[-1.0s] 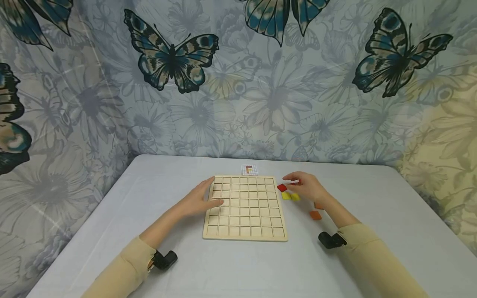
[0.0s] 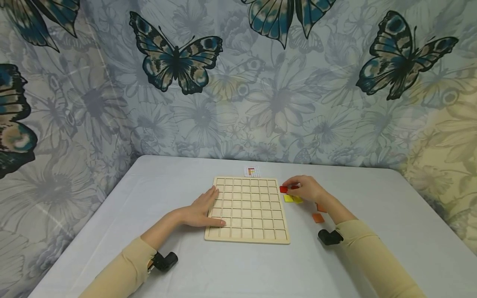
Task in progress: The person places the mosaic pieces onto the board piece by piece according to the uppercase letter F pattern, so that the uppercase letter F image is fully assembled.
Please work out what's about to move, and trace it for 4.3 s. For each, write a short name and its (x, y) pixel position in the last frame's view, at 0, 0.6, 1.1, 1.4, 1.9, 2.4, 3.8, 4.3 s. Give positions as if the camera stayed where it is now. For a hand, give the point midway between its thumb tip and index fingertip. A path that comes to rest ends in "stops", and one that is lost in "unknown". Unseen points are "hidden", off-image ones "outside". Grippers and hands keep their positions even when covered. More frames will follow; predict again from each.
red square tile: (283, 190) (284, 189) (279, 184) (270, 183) (254, 185) (242, 187) (237, 188) (237, 188)
right hand: (292, 189) (292, 189) (286, 185) (277, 185) (261, 186) (249, 188) (249, 185) (269, 183)

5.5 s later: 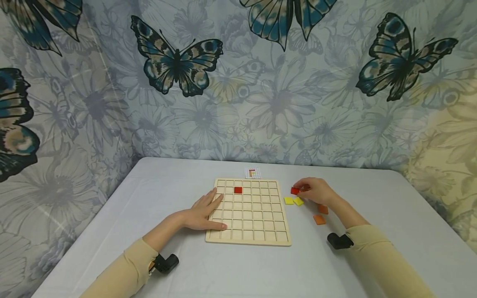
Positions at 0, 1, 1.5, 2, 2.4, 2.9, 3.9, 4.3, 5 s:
red square tile: (295, 190) (285, 188) (270, 187) (257, 189) (251, 191) stops
right hand: (303, 192) (291, 188) (277, 188) (264, 189) (257, 191) (254, 189) (266, 181) (282, 180) (310, 180)

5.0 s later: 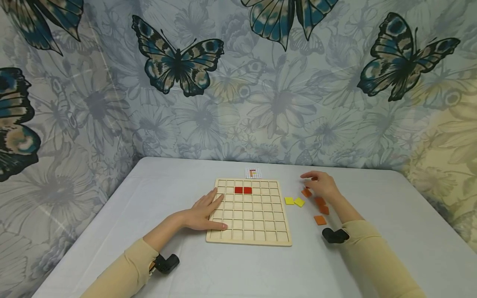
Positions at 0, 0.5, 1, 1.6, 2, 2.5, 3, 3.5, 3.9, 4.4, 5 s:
red square tile: hidden (307, 184) (305, 184) (294, 183) (283, 183) (271, 186) (263, 190) (259, 190) stops
right hand: (311, 180) (314, 185) (313, 185) (302, 184) (290, 184) (277, 187) (269, 190) (265, 190) (265, 188) (266, 189) (289, 185)

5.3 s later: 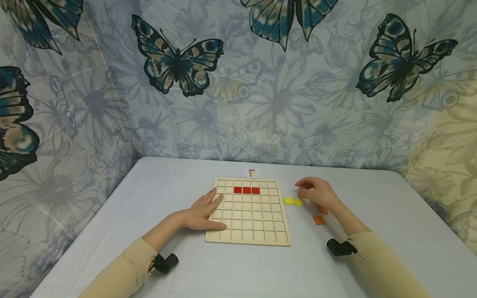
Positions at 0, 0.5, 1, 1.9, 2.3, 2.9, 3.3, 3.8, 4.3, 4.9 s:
orange square tile: (303, 193) (303, 193) (299, 192) (274, 196) (267, 198) (257, 199) (249, 199) (242, 198) (239, 197) (237, 197)
right hand: (304, 189) (310, 195) (306, 192) (280, 196) (273, 197) (264, 199) (255, 200) (248, 198) (245, 197) (244, 197)

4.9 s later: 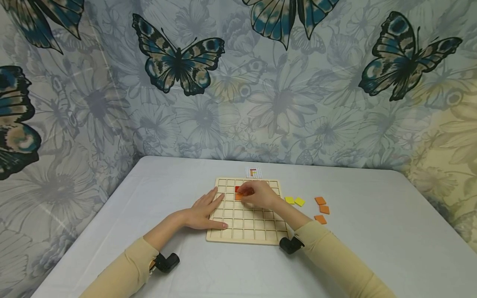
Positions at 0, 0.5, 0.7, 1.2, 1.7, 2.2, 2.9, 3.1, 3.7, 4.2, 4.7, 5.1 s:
orange square tile: (320, 200) (320, 200) (320, 200) (320, 200) hidden hidden (315, 200) (314, 200) (314, 200) (303, 199) (290, 199) (281, 200)
right hand: (245, 197) (250, 193) (257, 192) (274, 194) (295, 197) (314, 198) (319, 199) (319, 199) (320, 200) (309, 198) (297, 199) (286, 200)

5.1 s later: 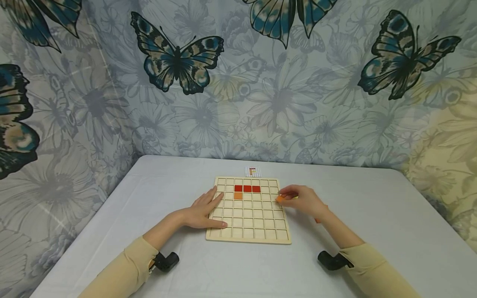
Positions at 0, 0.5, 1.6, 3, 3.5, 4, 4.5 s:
orange square tile: (280, 199) (268, 202) (245, 203) (238, 203) stops
right hand: (285, 199) (274, 202) (250, 204) (252, 203) (274, 203) (293, 204) (314, 205)

